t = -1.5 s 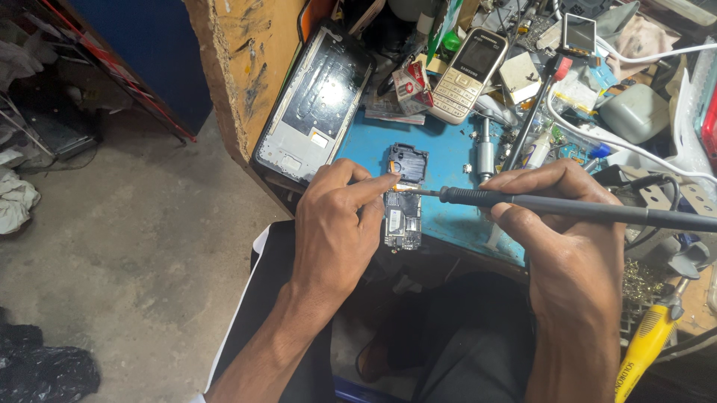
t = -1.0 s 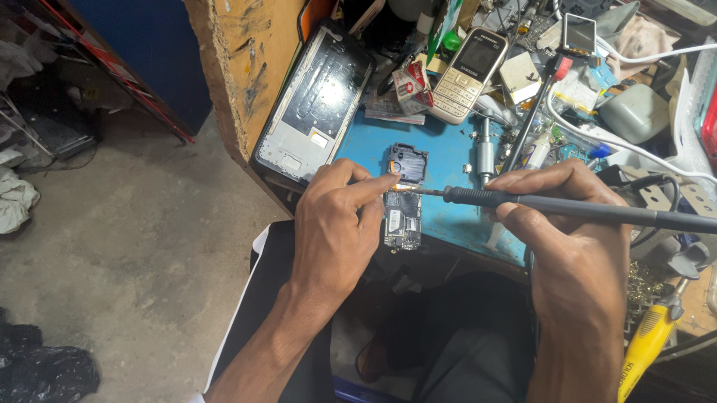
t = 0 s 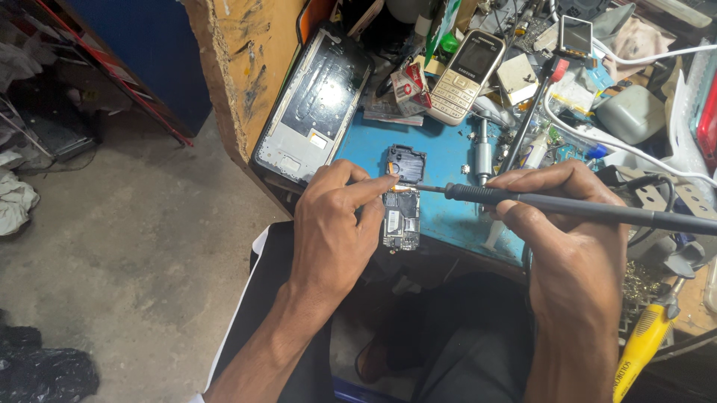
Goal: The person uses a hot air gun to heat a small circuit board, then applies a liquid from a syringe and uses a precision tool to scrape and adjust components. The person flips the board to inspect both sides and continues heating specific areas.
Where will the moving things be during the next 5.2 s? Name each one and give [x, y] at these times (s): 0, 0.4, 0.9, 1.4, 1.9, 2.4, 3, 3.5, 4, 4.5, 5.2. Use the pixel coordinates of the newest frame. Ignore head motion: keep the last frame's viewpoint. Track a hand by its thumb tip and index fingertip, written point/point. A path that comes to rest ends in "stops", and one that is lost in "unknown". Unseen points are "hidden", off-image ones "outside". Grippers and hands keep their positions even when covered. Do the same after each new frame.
right hand: [507, 204]/[519, 188] [506, 206]/[518, 189] [509, 206]/[520, 190] [505, 208]/[515, 191] [503, 209]/[514, 191] [505, 208]/[515, 191] [504, 210]/[515, 192] [506, 210]/[515, 193] [499, 210]/[508, 195] [492, 211]/[502, 195] [492, 212]/[502, 195]

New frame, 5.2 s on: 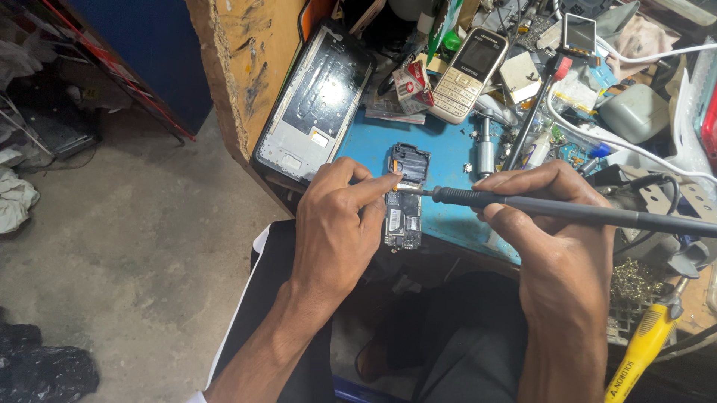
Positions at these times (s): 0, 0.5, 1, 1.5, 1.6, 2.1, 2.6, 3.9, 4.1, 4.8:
dark gray soldering iron: [563, 210] [567, 210] [572, 211] [576, 212] [577, 212] [577, 213] [582, 214] [594, 215] [598, 215] [598, 241]
left hand: [383, 197]/[396, 175] [382, 198]/[396, 175] [382, 197]/[396, 175] [381, 197]/[395, 175] [380, 198]/[396, 175] [381, 198]/[395, 175] [381, 199]/[396, 176] [380, 195]/[396, 171] [373, 190]/[389, 164] [369, 231]/[364, 219]
right hand: [494, 211]/[504, 194] [495, 209]/[504, 194] [502, 210]/[511, 194] [507, 212]/[517, 195] [509, 213]/[521, 195] [509, 212]/[520, 196] [514, 211]/[526, 195] [530, 207]/[546, 191] [536, 208]/[556, 194] [528, 209]/[547, 192]

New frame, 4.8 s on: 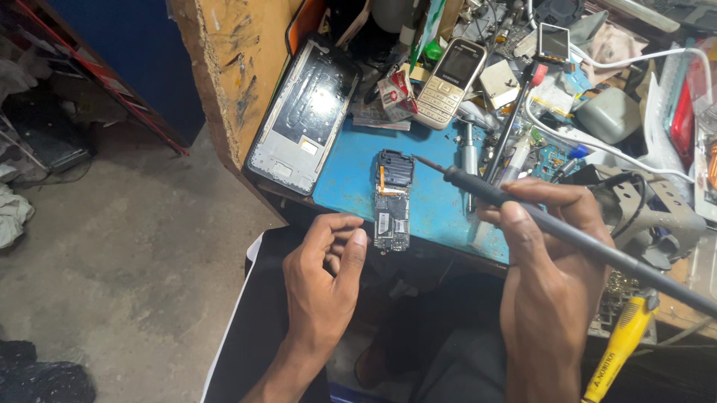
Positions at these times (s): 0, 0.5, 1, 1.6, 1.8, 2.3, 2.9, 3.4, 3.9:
dark gray soldering iron: [571, 234] outside outside outside outside outside [704, 346] stops
left hand: [362, 234]/[357, 222] [362, 199]/[363, 186] [365, 186]/[366, 173] [362, 187]/[364, 173] [360, 189]/[363, 173] [357, 189]/[361, 174] [357, 190]/[362, 174] [363, 194]/[365, 174] [365, 185]/[364, 163]
right hand: [512, 207]/[529, 191] outside outside [700, 289]/[706, 284] [702, 293]/[715, 285] [700, 303]/[711, 294] [659, 338]/[692, 335] [499, 329]/[500, 326] [410, 242]/[427, 235]

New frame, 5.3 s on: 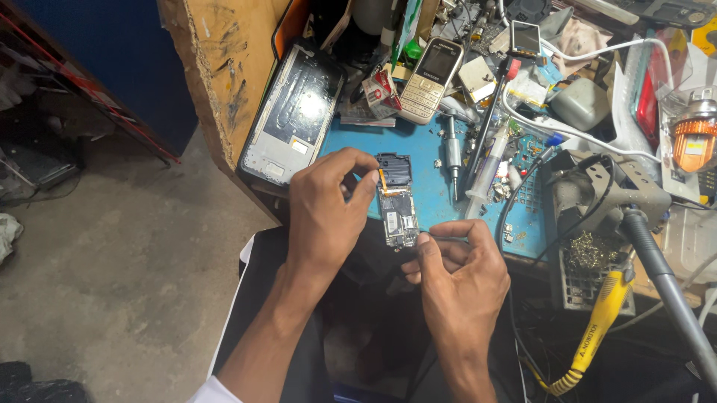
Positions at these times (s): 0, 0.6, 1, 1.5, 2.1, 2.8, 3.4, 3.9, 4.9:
silver precision screwdriver: [453, 154] [453, 154] [453, 154] [442, 147] [471, 169] [501, 165] [479, 184] [464, 189] [456, 192]
left hand: [376, 173]/[372, 163] [377, 176]/[375, 159] [371, 175]/[372, 159] [369, 174]/[372, 160] [370, 171]/[373, 160] [404, 196]/[394, 185] [387, 192]/[384, 171] [380, 194]/[389, 181] [386, 197]/[386, 181]
right hand: [423, 233]/[436, 232] [487, 178]/[494, 176] [455, 155]/[460, 132] [445, 157]/[462, 136] [475, 178]/[467, 142] [498, 179]/[497, 149] [459, 196]/[472, 181] [442, 201]/[455, 184] [434, 202]/[447, 187]

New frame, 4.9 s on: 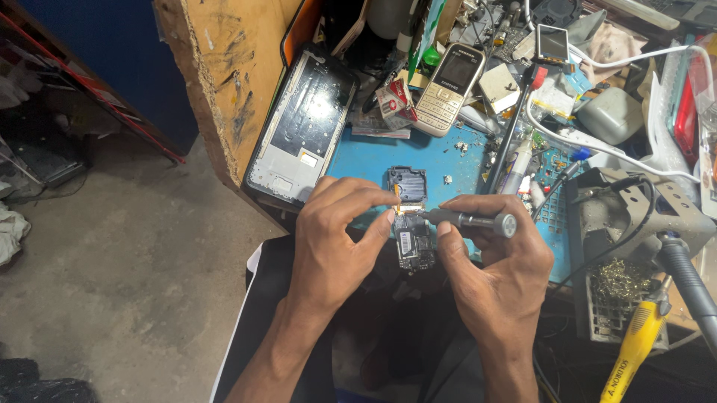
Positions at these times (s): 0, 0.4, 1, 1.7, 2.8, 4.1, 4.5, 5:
left hand: [392, 216]/[392, 200] [392, 193]/[387, 171] [404, 201]/[398, 182] [400, 204]/[395, 185] stops

